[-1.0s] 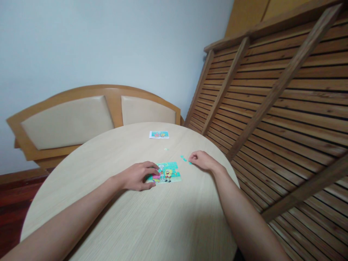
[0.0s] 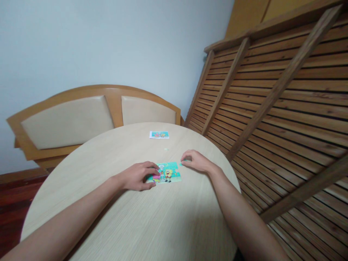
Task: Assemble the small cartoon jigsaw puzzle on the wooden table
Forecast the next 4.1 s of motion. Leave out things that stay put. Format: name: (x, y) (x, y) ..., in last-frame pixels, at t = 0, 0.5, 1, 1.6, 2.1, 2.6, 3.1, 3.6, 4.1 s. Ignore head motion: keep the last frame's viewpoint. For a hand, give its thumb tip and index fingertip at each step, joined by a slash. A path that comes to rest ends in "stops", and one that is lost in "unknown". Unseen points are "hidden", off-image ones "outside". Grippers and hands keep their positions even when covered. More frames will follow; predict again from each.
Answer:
partly assembled cartoon jigsaw puzzle: (165, 173) (165, 173) (165, 173) (165, 173) (165, 173) (165, 173) (165, 173) (169, 174) (176, 177)
small turquoise puzzle piece: (180, 164) (180, 166) (179, 168) (178, 168) (177, 170) (176, 170) (177, 170) (180, 171) hidden
left hand: (154, 185)/(160, 177) (154, 185)/(160, 176) (154, 185)/(160, 176) (154, 185)/(160, 176) (154, 185)/(160, 177) (154, 185)/(160, 176) (154, 185)/(159, 177) (157, 187)/(163, 179) (163, 194)/(173, 181)
right hand: (182, 164)/(181, 163) (182, 166)/(181, 164) (180, 168)/(180, 168) (179, 169)/(178, 168) (180, 170)/(176, 169) (178, 171)/(177, 171) (183, 164)/(178, 166) (183, 160)/(183, 152) (167, 152)/(168, 147)

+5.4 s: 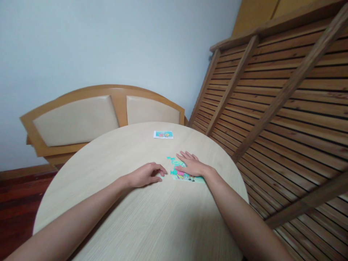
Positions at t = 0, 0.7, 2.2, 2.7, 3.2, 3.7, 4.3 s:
small turquoise puzzle piece: (169, 157) (169, 157) (169, 157) (166, 158) (162, 167) (162, 170) (167, 174)
pale green corner puzzle piece: hidden (166, 178) (172, 180) (172, 182) (172, 182) (171, 183) (170, 185)
left hand: (162, 180)/(166, 175) (166, 182)/(168, 177) (170, 181)/(173, 179) (162, 169)/(168, 163) (162, 169)/(161, 171) (161, 171)/(166, 169) (169, 170)/(167, 176)

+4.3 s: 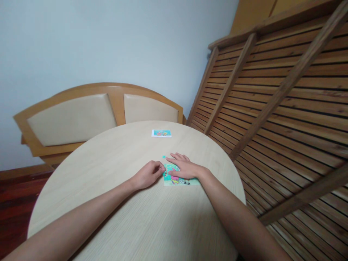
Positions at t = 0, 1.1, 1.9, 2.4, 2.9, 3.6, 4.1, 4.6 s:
small turquoise puzzle piece: (164, 157) (164, 157) (164, 156) hidden hidden (160, 167) stops
left hand: (166, 169)/(164, 175) (163, 173)/(164, 173) (163, 169)/(165, 165) (157, 165)/(162, 163) (158, 166)/(159, 167) (160, 167)/(160, 170) (164, 166)/(163, 170) (162, 167)/(163, 169)

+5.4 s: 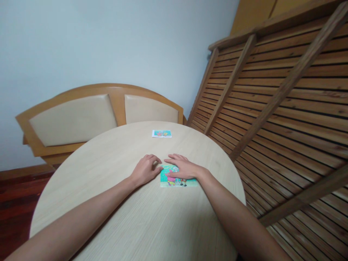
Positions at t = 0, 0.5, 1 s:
left hand: (161, 167)/(161, 164) (161, 168)/(159, 162) (161, 168)/(154, 157)
right hand: (167, 177)/(164, 160) (168, 179)/(164, 172) unknown

